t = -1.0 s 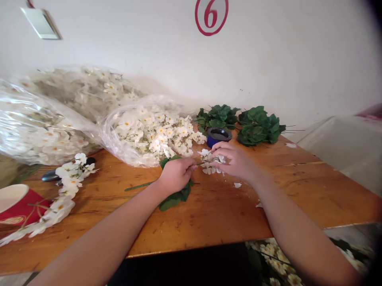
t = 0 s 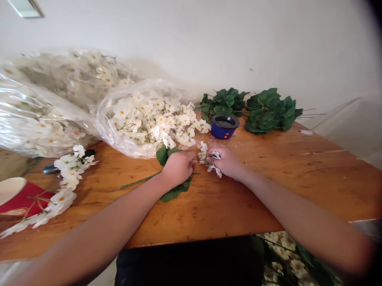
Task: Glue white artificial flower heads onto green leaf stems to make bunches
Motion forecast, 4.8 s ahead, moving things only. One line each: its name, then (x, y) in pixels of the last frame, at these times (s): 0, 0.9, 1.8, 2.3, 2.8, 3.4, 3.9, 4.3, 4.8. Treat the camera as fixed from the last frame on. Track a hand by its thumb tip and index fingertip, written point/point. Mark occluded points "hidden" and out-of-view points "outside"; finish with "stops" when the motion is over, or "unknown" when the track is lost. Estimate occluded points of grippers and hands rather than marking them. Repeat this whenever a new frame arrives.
green leaf stem: (176, 183) (176, 180) (191, 183) (192, 183) (190, 189) (186, 195) (183, 184) (182, 189) (182, 189)
white flower sprig: (210, 160) (208, 159) (227, 149) (227, 150) (225, 154) (230, 164) stops
white flower sprig: hidden hidden hidden hidden hidden (188, 127) (182, 125) (173, 140) (177, 145)
left hand: (192, 162)/(193, 165) (192, 162)/(194, 166) (195, 172)/(196, 161) (198, 180)/(197, 161) (200, 181)/(199, 175) (199, 179)/(196, 178) (191, 178)/(200, 176) (195, 163)/(192, 166) (184, 155)/(181, 163)
right hand: (206, 159)/(208, 162) (206, 161)/(206, 163) (221, 143)/(225, 144) (222, 144)/(228, 146) (224, 151)/(229, 153) (204, 136)/(194, 126) (194, 126)/(191, 129) (189, 141)/(189, 140) (190, 152)/(188, 152)

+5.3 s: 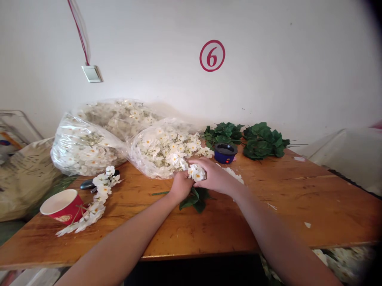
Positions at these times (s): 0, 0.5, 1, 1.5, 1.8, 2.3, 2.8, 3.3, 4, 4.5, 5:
white flower sprig: (196, 172) (197, 175) (222, 143) (227, 137) (222, 139) (222, 139) (227, 129) (223, 136) (216, 151) (212, 167) (212, 167)
left hand: (194, 180)/(195, 183) (199, 178)/(195, 186) (201, 178)/(202, 183) (202, 179)/(202, 185) stops
right hand: (197, 185)/(190, 162) (199, 176)/(195, 181) (222, 143)/(224, 146) (226, 136)/(229, 138) (222, 139)/(224, 141) (222, 138)/(223, 141) (227, 127)/(230, 131) (223, 135)/(225, 137) (221, 149)/(223, 150) (215, 167)/(215, 168) (216, 167)/(216, 168)

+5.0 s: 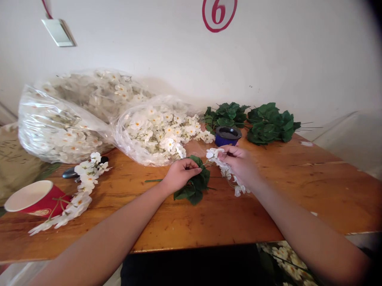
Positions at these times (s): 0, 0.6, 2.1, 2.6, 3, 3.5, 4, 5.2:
green leaf stem: (195, 184) (194, 183) (196, 181) (189, 185) (184, 187) (188, 192) stops
white flower sprig: (215, 156) (215, 160) (217, 160) (214, 183) stops
white flower sprig: (207, 137) (207, 137) (207, 137) (207, 137) (190, 136) (179, 149) (190, 158) (188, 164)
left hand: (202, 169)/(198, 172) (202, 170)/(199, 173) (202, 171)/(199, 173) (197, 174)/(197, 170) (195, 175)/(196, 172) (193, 160)/(194, 160) (191, 164)/(191, 163) (196, 168)/(194, 163)
right hand: (217, 154)/(217, 155) (211, 170)/(212, 163) (209, 164)/(216, 167) (204, 145)/(198, 140) (184, 132)/(186, 133) (193, 153)/(187, 149) (194, 171)/(194, 136) (191, 176)/(187, 148)

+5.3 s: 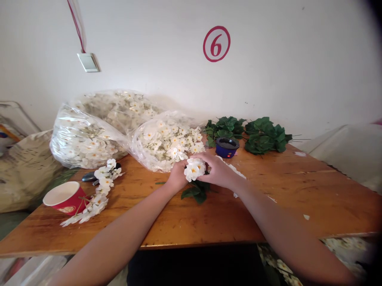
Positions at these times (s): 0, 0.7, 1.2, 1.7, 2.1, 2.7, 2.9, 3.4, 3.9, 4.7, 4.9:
white flower sprig: (195, 168) (205, 158) (204, 162) (202, 159) (201, 157) (201, 157) (202, 156) (199, 165) (197, 167) (201, 156) (196, 167)
left hand: (200, 173)/(198, 171) (199, 162)/(198, 166) (196, 160)/(194, 163) (191, 159)/(189, 162) (189, 159)/(187, 161) (190, 157)/(188, 159) (195, 160)/(194, 156) (199, 168)/(192, 159) (194, 170)/(192, 157) (193, 167)/(193, 160) (201, 176)/(201, 170)
right hand: (198, 177)/(191, 158) (206, 159)/(204, 155) (205, 167)/(204, 161) (205, 169)/(205, 166) (206, 168)/(205, 164) (208, 165)/(209, 163) (205, 167)/(203, 163) (202, 174)/(196, 166) (203, 172)/(197, 166) (203, 161)/(200, 153) (202, 170)/(197, 161)

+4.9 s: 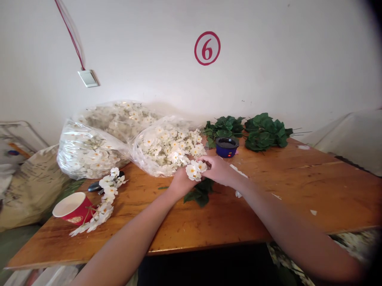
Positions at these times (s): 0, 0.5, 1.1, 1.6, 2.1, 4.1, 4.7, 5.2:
green leaf stem: (200, 191) (200, 191) (200, 191) (200, 191) (200, 191) (201, 174) (206, 193) (207, 191)
white flower sprig: (238, 175) (238, 175) (238, 175) (238, 175) (238, 175) (224, 167) (225, 176) (231, 176)
white flower sprig: (219, 178) (219, 178) (219, 178) (219, 178) (219, 178) (212, 161) (211, 172) (217, 173)
white flower sprig: (196, 169) (194, 170) (191, 170) (193, 172) (196, 173) (215, 146) (215, 162) (227, 141)
left hand: (202, 178)/(201, 172) (195, 175)/(196, 177) (198, 175)/(198, 176) (197, 176)/(195, 181) (195, 177)/(194, 179) (178, 148)/(186, 158) (208, 185)/(207, 186) (214, 183)/(213, 185)
right hand: (202, 172)/(196, 164) (196, 181)/(190, 165) (196, 175)/(191, 177) (196, 176)/(200, 183) (198, 173)/(190, 171) (216, 144)/(218, 147) (211, 160)/(217, 162) (228, 138)/(230, 138)

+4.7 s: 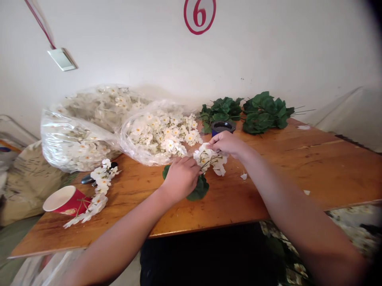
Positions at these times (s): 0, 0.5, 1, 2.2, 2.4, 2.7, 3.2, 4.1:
white flower sprig: (207, 149) (220, 126) (219, 119) (220, 118) (221, 117) (224, 108) (229, 69) (213, 148)
right hand: (203, 147)/(210, 149) (221, 122)/(224, 122) (218, 115)/(220, 117) (220, 115)/(221, 116) (221, 114)/(222, 115) (225, 106)/(226, 106) (232, 67)/(234, 72) (215, 144)/(220, 147)

